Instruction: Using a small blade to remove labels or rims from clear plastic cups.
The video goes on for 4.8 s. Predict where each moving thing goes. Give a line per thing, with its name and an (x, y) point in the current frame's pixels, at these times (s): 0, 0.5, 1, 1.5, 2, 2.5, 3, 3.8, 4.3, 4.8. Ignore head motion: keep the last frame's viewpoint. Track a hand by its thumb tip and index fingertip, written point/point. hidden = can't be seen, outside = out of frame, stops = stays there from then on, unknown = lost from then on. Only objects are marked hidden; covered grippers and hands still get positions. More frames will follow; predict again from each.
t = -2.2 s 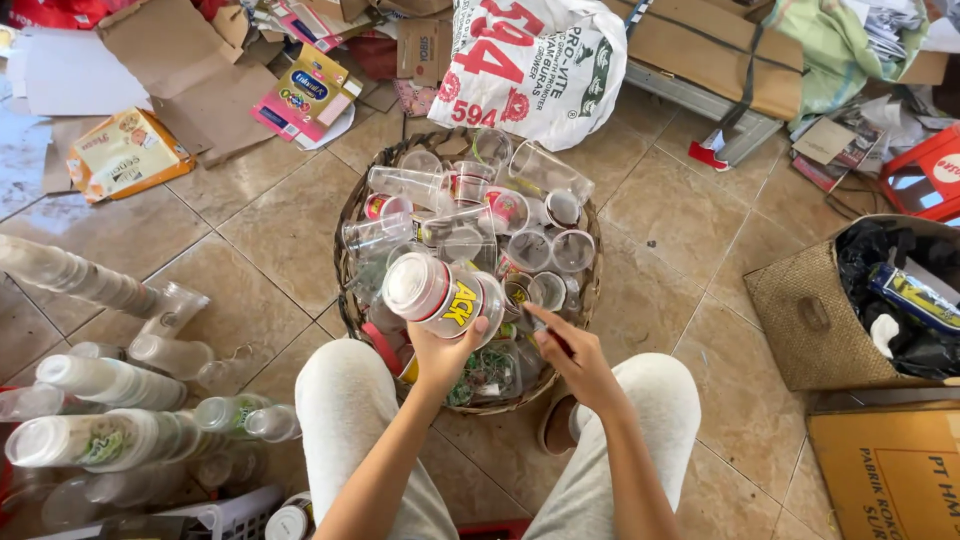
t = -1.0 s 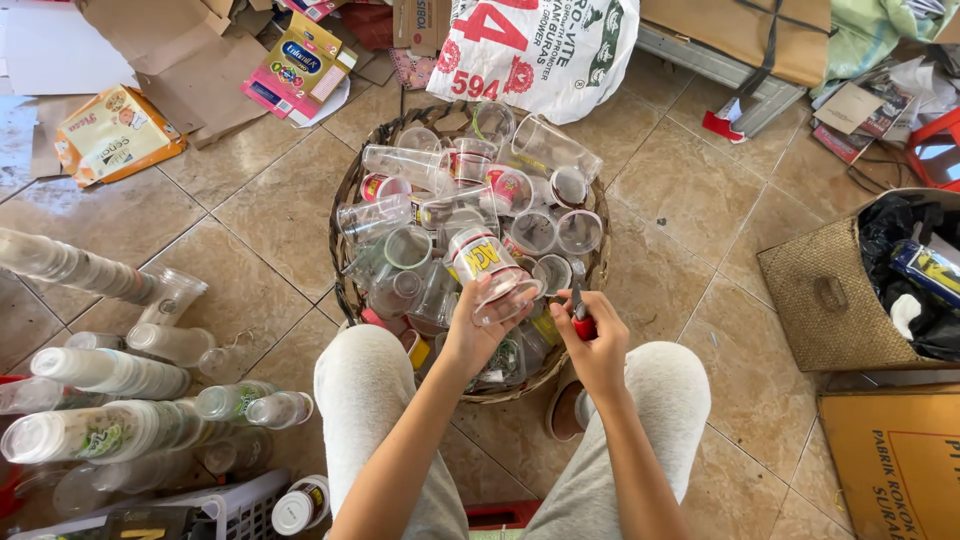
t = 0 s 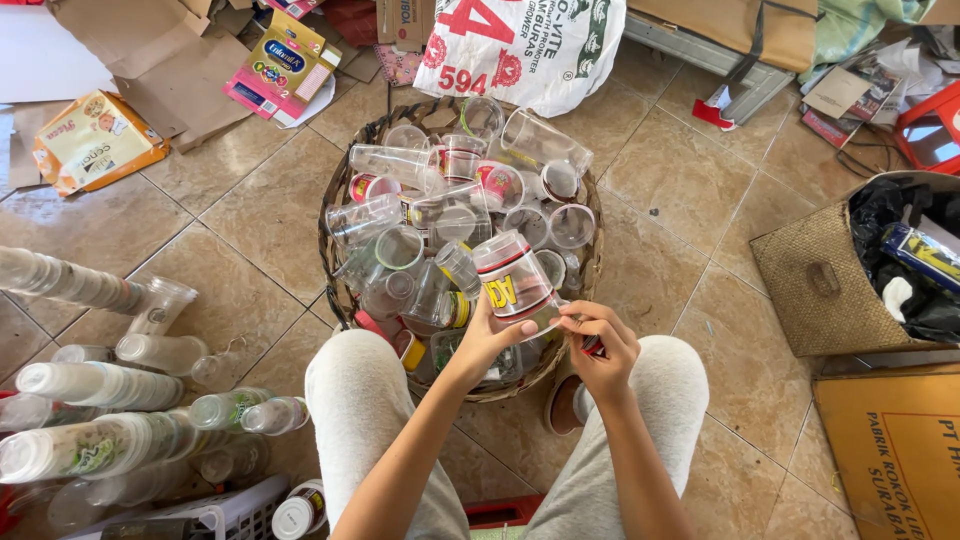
clear plastic cup stack with red stripes and yellow lettering: (516, 285) (467, 294) (465, 293) (470, 297) (469, 305) (474, 300) (482, 304) (473, 303) (488, 309) (481, 308)
small red-handled blade: (591, 343) (547, 334) (541, 344) (543, 341) (548, 340) (539, 345) (544, 338) (542, 339) (558, 344) (552, 337)
left hand: (537, 330)/(510, 272) (516, 315)/(466, 264) (513, 306)/(468, 267) (521, 307)/(479, 277) (525, 316)/(484, 277) (518, 312)/(476, 282) (528, 323)/(480, 294) (530, 322)/(485, 280) (539, 327)/(494, 281) (534, 325)/(493, 281)
right hand: (557, 310)/(563, 324) (547, 337)/(536, 326) (524, 348)/(534, 352) (527, 340)/(539, 351) (535, 335)/(544, 353) (524, 349)/(538, 355) (534, 335)/(542, 351) (533, 339)/(542, 353) (546, 341)/(549, 356) (544, 336)/(550, 354)

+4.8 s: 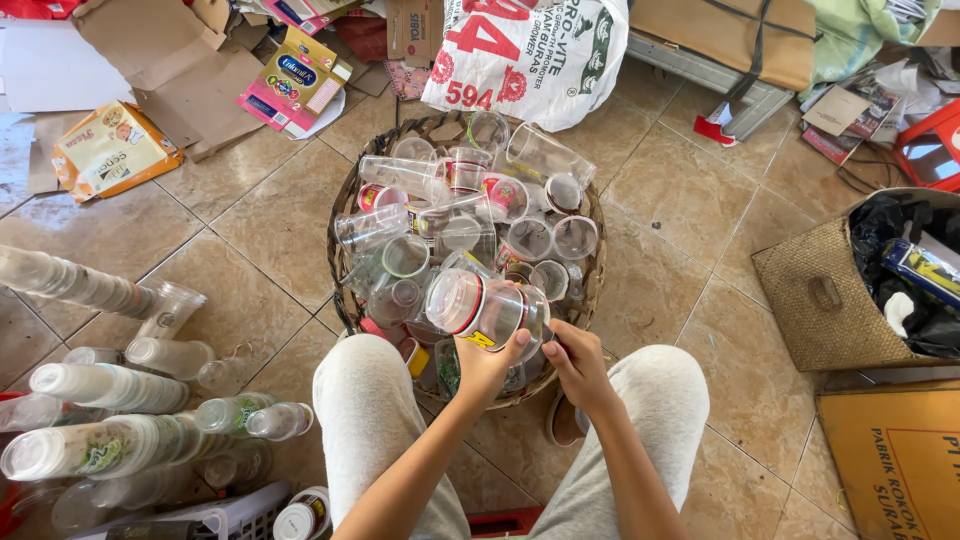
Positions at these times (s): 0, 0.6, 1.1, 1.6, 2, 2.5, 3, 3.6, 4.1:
left hand: (537, 328)/(498, 286) (533, 326)/(493, 281) (538, 324)/(496, 278) (538, 324)/(494, 277) (539, 329)/(496, 281) (518, 324)/(494, 283) (518, 329)/(499, 285) (532, 325)/(486, 282) (533, 326)/(490, 278)
right hand: (547, 339)/(553, 358) (550, 341)/(548, 363) (548, 347)/(552, 311) (545, 348)/(552, 309) (546, 348)/(549, 313) (536, 356)/(538, 320) (539, 349)/(538, 315) (542, 345)/(542, 310) (535, 357)/(545, 306)

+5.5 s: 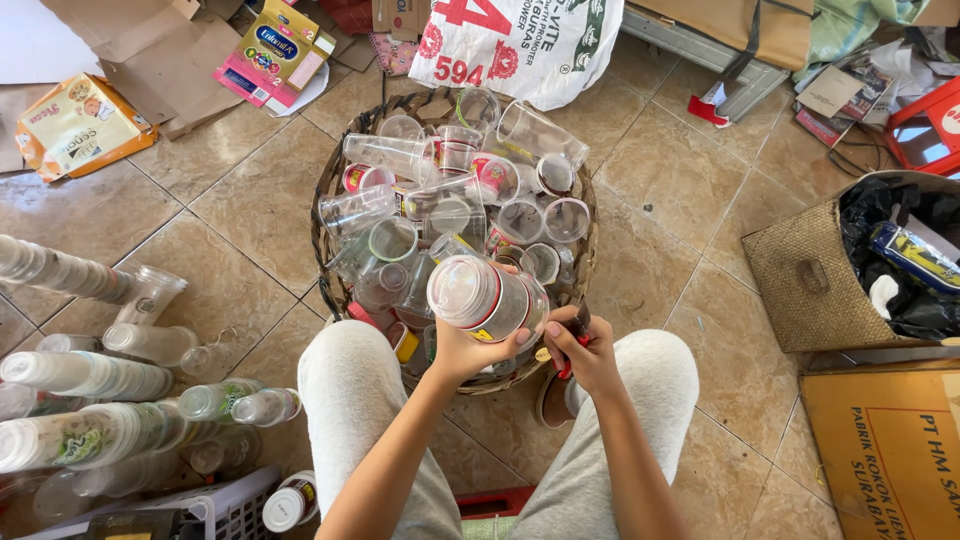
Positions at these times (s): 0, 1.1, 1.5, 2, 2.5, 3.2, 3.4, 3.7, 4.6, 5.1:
clear plastic cup stack with red stripes and yellow lettering: (486, 299) (496, 299) (457, 280) (434, 271) (457, 292) (486, 272) (481, 271) (463, 280) (464, 287) (463, 289)
small red-handled blade: (576, 336) (585, 342) (567, 336) (518, 332) (551, 324) (554, 337) (545, 339) (539, 332) (550, 325) (546, 334)
left hand: (532, 336)/(505, 281) (534, 344)/(503, 269) (504, 311)/(463, 247) (486, 291)/(441, 246) (510, 316)/(465, 261) (502, 299)/(488, 260) (495, 296)/(481, 261) (494, 292)/(462, 273) (512, 305)/(445, 274) (511, 302)/(442, 275)
right hand: (552, 325)/(543, 331) (552, 344)/(554, 350) (535, 331)/(530, 337) (499, 345)/(506, 336) (557, 298)/(541, 281) (530, 327)/(528, 315) (519, 326)/(519, 316) (514, 320)/(513, 316) (523, 311)/(525, 322) (519, 321)/(517, 324)

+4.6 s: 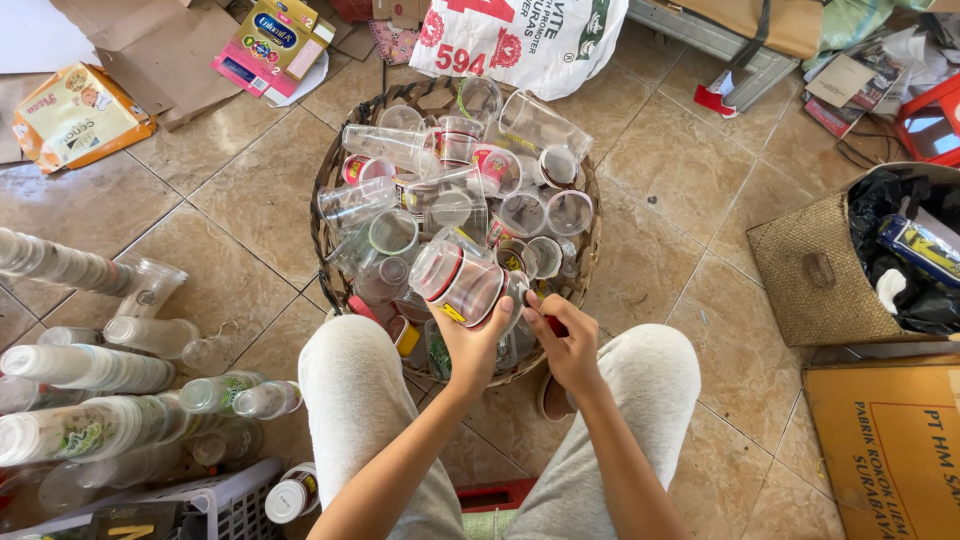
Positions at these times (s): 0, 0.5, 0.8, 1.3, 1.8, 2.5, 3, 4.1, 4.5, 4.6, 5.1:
left hand: (512, 301)/(444, 271) (511, 298)/(441, 272) (506, 297)/(433, 269) (504, 297)/(439, 270) (508, 306)/(447, 273) (505, 302)/(461, 276) (502, 296)/(468, 273) (489, 291)/(480, 272) (486, 291)/(473, 271) (486, 289)/(471, 270) (491, 295)/(463, 272)
right hand: (523, 308)/(525, 318) (519, 318)/(517, 321) (524, 319)/(516, 320) (525, 321)/(516, 311) (525, 326)/(523, 306) (517, 333)/(519, 311) (523, 334)/(523, 299) (525, 328)/(523, 294) (525, 324)/(519, 297) (525, 324)/(517, 298) (524, 322)/(522, 290)

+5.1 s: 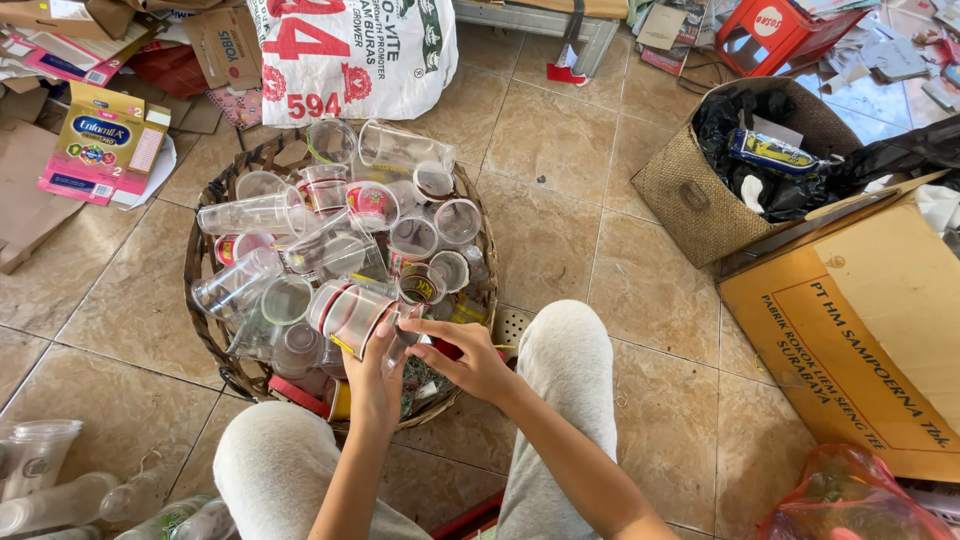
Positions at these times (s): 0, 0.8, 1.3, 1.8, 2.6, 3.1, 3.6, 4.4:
clear plastic cup stack with red stripes and yellow lettering: (360, 320) (351, 344) (354, 345) (367, 329) (354, 335) (359, 334) (355, 327) (367, 324)
small red-handled blade: (444, 347) (446, 362) (448, 369) (450, 370) (445, 361) (454, 344) (444, 357) (453, 340)
left hand: (382, 328)/(354, 312) (397, 353)/(343, 338) (409, 349)/(345, 335) (414, 343)/(369, 324) (403, 341)/(348, 326) (426, 338)/(347, 320) (404, 334)/(346, 322) (423, 334)/(354, 321)
right hand: (414, 347)/(401, 318) (417, 373)/(409, 356) (418, 371)/(405, 363) (420, 367)/(409, 359) (418, 354)/(404, 341) (430, 338)/(419, 325) (420, 350)/(403, 336) (430, 337)/(418, 323)

